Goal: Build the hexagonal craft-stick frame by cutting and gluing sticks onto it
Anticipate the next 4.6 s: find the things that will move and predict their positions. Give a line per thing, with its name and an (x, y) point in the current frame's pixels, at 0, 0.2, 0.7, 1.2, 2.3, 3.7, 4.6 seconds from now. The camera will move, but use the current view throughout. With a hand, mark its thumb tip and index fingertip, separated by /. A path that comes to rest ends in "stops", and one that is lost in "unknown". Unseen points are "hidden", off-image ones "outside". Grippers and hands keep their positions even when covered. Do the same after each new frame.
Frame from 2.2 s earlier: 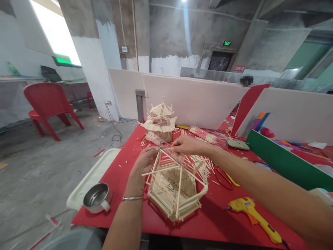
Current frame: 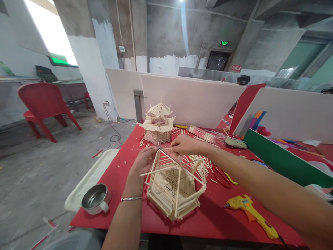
clear plastic ruler: (163, 146) (163, 146) (163, 145) (201, 176) (220, 189) stops
right hand: (173, 151)/(177, 156) (172, 151)/(178, 156) (172, 149)/(178, 153) (190, 144)/(191, 148) (195, 168)/(199, 173) (196, 167)/(195, 172) (196, 167)/(195, 171)

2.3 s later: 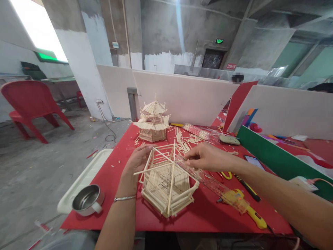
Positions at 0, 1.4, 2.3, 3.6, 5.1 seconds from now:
right hand: (188, 165)/(192, 171) (189, 164)/(188, 169) (189, 165)/(188, 169) (187, 162)/(186, 166) (189, 161)/(184, 164)

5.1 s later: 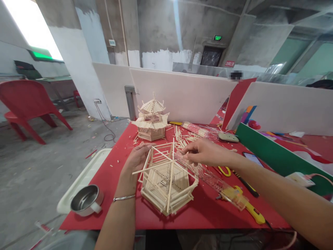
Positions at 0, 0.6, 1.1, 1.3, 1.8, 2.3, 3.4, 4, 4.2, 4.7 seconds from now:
hexagonal craft-stick frame: (168, 181) (168, 181) (168, 181) (168, 181) (168, 181) (173, 186) (191, 196) stops
left hand: (152, 148)/(154, 145) (152, 147)/(153, 145) (150, 145)/(152, 145) (139, 147)/(142, 145) (133, 190)/(136, 180) (144, 177)/(153, 169) (179, 169)/(180, 169) stops
right hand: (188, 159)/(184, 162) (189, 145)/(186, 145) (179, 149)/(175, 151) (177, 150)/(173, 152) (196, 147)/(189, 138) (215, 187)/(197, 163) (183, 166)/(179, 164) stops

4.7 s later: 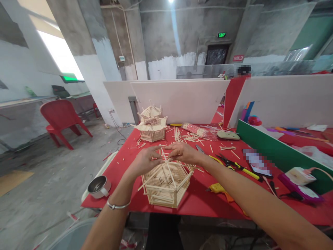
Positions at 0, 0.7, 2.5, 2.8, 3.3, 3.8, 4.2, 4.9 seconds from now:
hexagonal craft-stick frame: (166, 181) (166, 181) (166, 177) (167, 176) (165, 176) (162, 175) (162, 173) (163, 178)
left hand: (163, 161)/(164, 162) (154, 152)/(156, 153) (138, 181)/(142, 173) (139, 181)/(142, 173) (140, 183)/(141, 174) (140, 181)/(140, 173) (141, 181)/(142, 173) (128, 194)/(130, 192)
right hand: (170, 160)/(166, 160) (178, 148)/(173, 147) (192, 197)/(190, 184) (191, 197)/(190, 184) (191, 195)/(189, 184) (191, 193)/(190, 182) (238, 170)/(234, 167) (239, 201)/(234, 195)

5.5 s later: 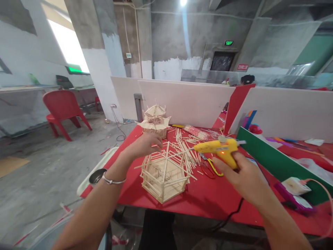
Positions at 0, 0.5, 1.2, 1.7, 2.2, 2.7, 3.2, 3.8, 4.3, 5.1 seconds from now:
yellow hot glue gun: (222, 149) (186, 147) (183, 147) stops
left hand: (161, 149)/(162, 151) (164, 156)/(166, 158) stops
right hand: (214, 161)/(220, 162) (183, 153)/(190, 150) (181, 152)/(188, 149) stops

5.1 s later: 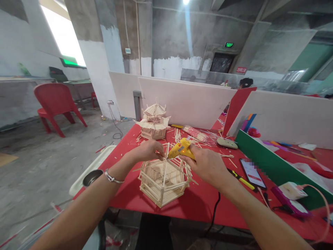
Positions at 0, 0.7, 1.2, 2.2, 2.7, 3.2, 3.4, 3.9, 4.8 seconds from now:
yellow hot glue gun: (183, 149) (179, 143) (175, 140) (166, 142) (166, 141) (167, 139) (169, 140) (175, 144) (183, 153)
right hand: (182, 154)/(190, 154) (180, 149)/(188, 149) (174, 147)/(183, 145) (158, 139)/(172, 137) (158, 138)/(174, 137) (162, 137)/(178, 140) (166, 137)/(180, 142) (174, 144)/(184, 152) (184, 158)/(189, 160)

